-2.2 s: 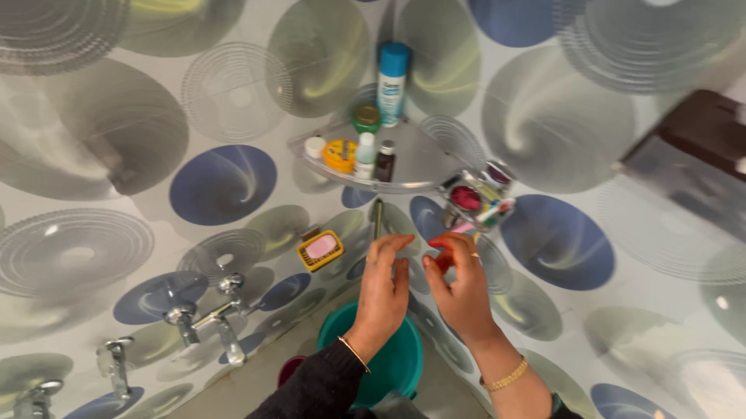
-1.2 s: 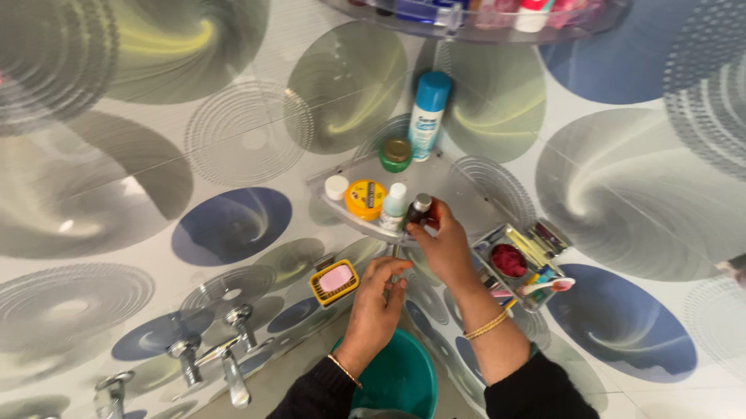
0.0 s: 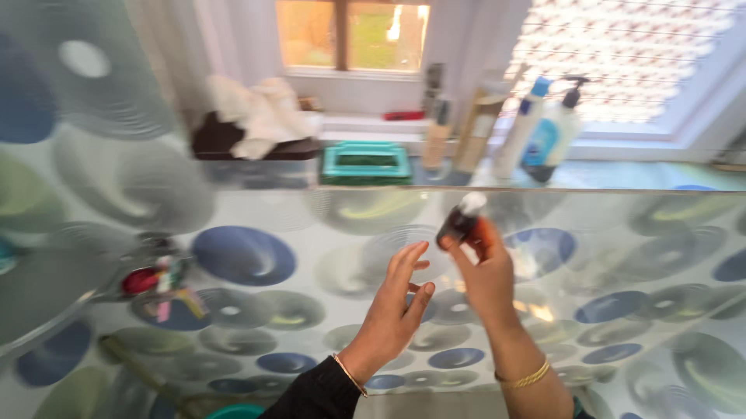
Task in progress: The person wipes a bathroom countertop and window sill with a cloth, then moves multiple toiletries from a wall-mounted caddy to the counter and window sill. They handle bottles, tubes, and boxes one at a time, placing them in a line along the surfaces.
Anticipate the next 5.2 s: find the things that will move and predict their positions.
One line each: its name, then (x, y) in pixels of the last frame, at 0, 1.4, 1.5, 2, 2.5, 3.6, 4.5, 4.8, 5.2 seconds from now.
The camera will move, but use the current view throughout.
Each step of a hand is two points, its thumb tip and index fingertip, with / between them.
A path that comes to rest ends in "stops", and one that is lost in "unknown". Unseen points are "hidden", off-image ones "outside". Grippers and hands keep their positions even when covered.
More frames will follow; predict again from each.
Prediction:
small dark brown bottle: (460, 221) hidden hidden hidden hidden (588, 160) stops
pale green bottle with white cap: outside outside outside outside outside (640, 165) hidden hidden hidden
left hand: (430, 287)/(423, 243) (221, 335)/(195, 313) (149, 357)/(115, 337) outside outside (540, 281)/(536, 239) (348, 272)/(342, 240) (186, 317)/(167, 287) (26, 390)/outside
right hand: (448, 240)/(464, 215) (206, 318)/(194, 291) (152, 329)/(138, 300) outside outside/(4, 283) (614, 180)/(650, 162) (357, 244)/(358, 225) (187, 299)/(175, 279) (24, 354)/(16, 317)

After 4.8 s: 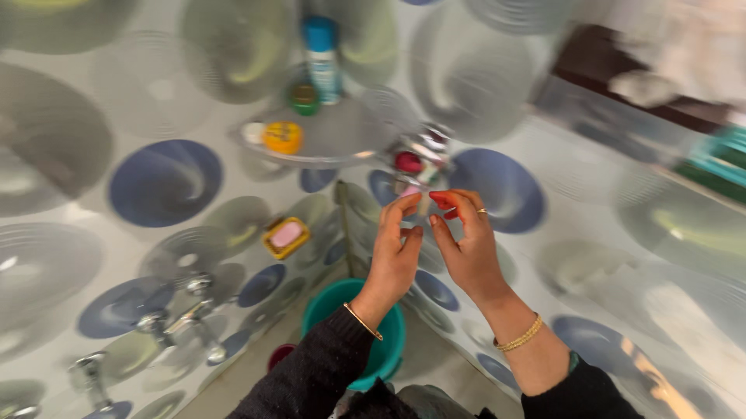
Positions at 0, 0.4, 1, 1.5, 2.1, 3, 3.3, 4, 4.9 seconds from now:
round yellow cream jar: (282, 137) (282, 137) (272, 138) (312, 177) (644, 295) outside outside outside (741, 185)
teal scrub brush with green pad: (717, 163) (717, 163) (717, 163) (717, 163) (717, 163) outside outside outside outside
left hand: (419, 231)/(420, 196) (299, 210)/(289, 181) (252, 216)/(245, 195) (294, 180)/(304, 163) (617, 309)/(617, 286) outside outside outside (415, 228)/(409, 208)
right hand: (433, 218)/(435, 195) (310, 185)/(317, 156) (258, 152)/(287, 119) (298, 199)/(311, 144) (622, 316)/(692, 276) outside outside (736, 196)/outside (449, 246)/(456, 222)

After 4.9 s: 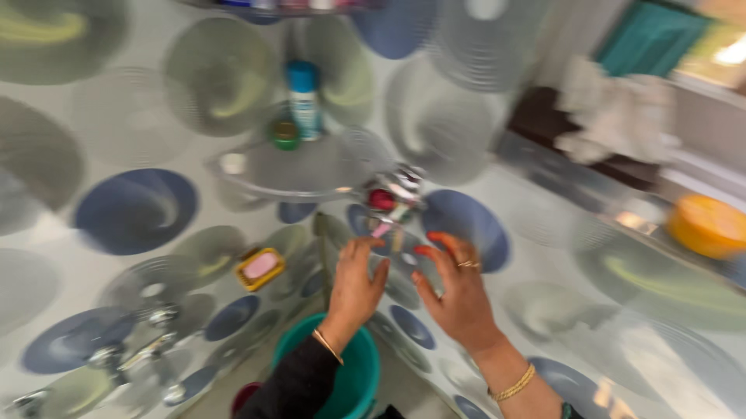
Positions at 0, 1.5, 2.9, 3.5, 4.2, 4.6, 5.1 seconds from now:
small white jar: (233, 163) (392, 205) (645, 164) (645, 164) (645, 164) (715, 147) outside
green jar with gold lid: (283, 134) (283, 134) (283, 134) (323, 152) (388, 182) (735, 292) outside
left hand: (386, 257)/(381, 236) (389, 232)/(374, 177) (421, 236)/(425, 211) (306, 124)/(266, 92) (390, 203)/(378, 150) (652, 252)/(707, 204) outside
right hand: (418, 275)/(424, 252) (386, 224)/(406, 193) (680, 229)/outside (380, 210)/(382, 183) (393, 238)/(421, 188) (669, 291)/outside (734, 246)/outside

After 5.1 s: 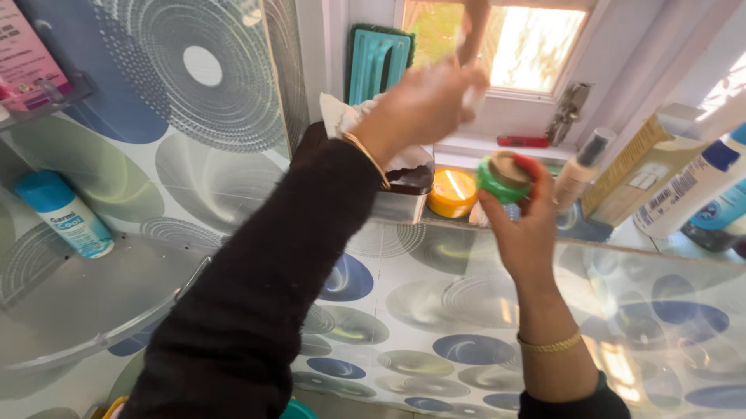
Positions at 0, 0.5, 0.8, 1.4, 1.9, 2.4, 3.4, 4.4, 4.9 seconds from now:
small white jar: (469, 95) (468, 141) (458, 141) stops
green jar with gold lid: (505, 177) (461, 173) (450, 171) stops
blue and white talc bottle: (65, 214) (65, 214) (65, 214) (65, 201) (87, 186) (429, 262) (525, 149) (511, 160) (511, 160)
left hand: (472, 127)/(484, 102) (468, 163)/(475, 124) (430, 140)/(424, 81) (108, 214)/(40, 212) (116, 200)/(62, 187) (415, 308)/(392, 239) (377, 293)/(369, 276) (254, 339)/(256, 319) outside
right hand: (479, 195)/(516, 158) (438, 188)/(485, 144) (438, 196)/(501, 149) (220, 306)/(219, 259) (242, 330)/(246, 294) (409, 294)/(442, 261) (484, 200)/(551, 166) (364, 278)/(396, 248) (27, 282)/(4, 214)

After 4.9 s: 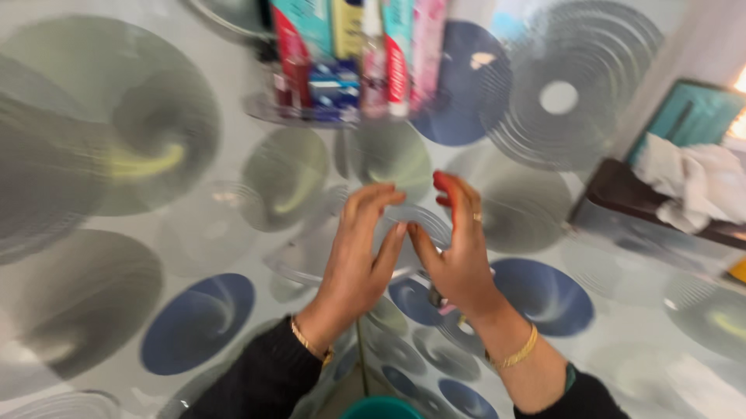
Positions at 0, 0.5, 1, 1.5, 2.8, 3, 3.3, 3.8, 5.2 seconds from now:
pink spray bottle: (373, 64) (373, 64) (379, 19) (578, 213) outside stops
Colgate toothpaste tube: (399, 61) (399, 61) (399, 61) (399, 61) (399, 61) (399, 61) (399, 61) (399, 61) outside
left hand: (400, 230)/(398, 198) (383, 76)/(355, 28) (402, 31)/outside (584, 193)/(569, 152) outside (714, 345)/(718, 327) (595, 271)/(596, 249) (424, 102)/(395, 64) outside
right hand: (415, 226)/(441, 177) (387, 124)/(414, 80) (431, 141)/(441, 109) (583, 250)/(568, 221) outside outside (620, 273)/(637, 247) (476, 237)/(478, 208) outside

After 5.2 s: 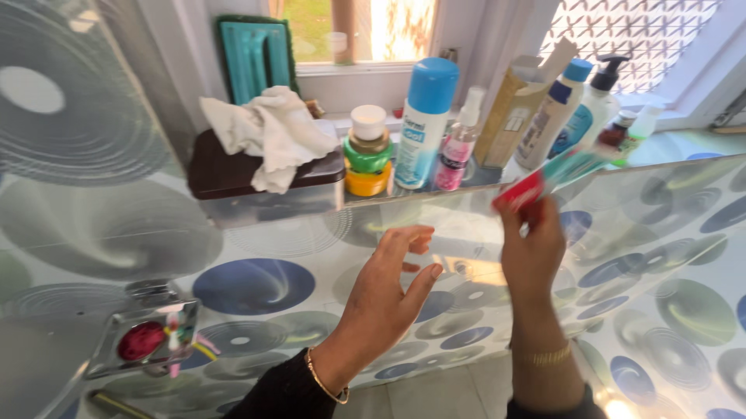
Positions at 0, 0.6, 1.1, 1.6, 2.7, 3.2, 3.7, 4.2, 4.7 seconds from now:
Colgate toothpaste tube: (550, 177) (503, 134) (495, 141) stops
small blue Oxylife box: outside outside outside outside outside outside outside outside (213, 363)
left hand: (438, 270)/(431, 231) (437, 274)/(434, 249) (368, 277)/(363, 248) (48, 310)/(17, 274) outside outside outside outside (270, 386)/(148, 346)
right hand: (497, 202)/(508, 203) (480, 172)/(490, 164) (433, 190)/(454, 160) (73, 295)/(47, 252) outside outside outside outside (244, 358)/(270, 309)

